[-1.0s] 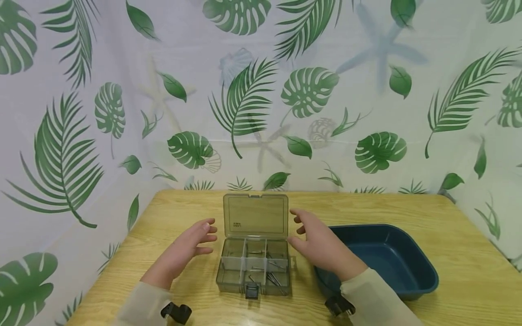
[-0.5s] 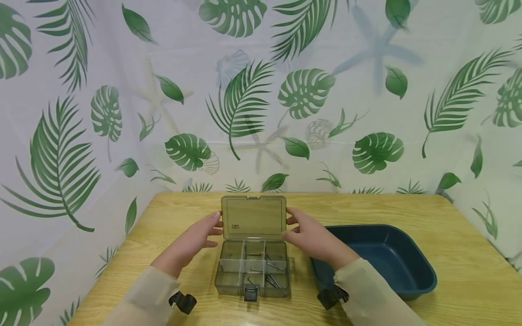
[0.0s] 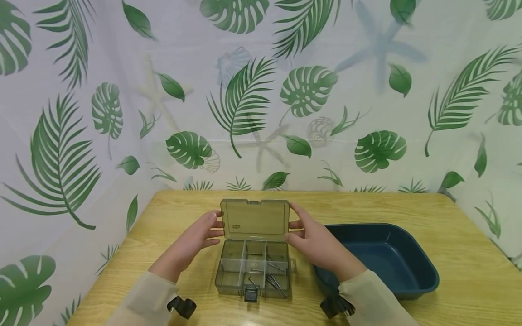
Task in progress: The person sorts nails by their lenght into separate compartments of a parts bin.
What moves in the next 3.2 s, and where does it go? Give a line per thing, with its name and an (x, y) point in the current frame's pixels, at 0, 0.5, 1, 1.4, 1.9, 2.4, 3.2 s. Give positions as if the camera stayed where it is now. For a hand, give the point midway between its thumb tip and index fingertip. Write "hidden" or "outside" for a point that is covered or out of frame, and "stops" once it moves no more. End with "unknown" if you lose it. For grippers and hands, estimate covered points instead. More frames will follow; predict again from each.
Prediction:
translucent gray parts bin with hinged lid: (254, 249) (255, 257) stops
left hand: (232, 208) (232, 217) (249, 244) (258, 256) (263, 260) (264, 254) (264, 254)
right hand: (291, 212) (291, 225) (279, 248) (273, 257) (267, 259) (265, 254) (266, 254)

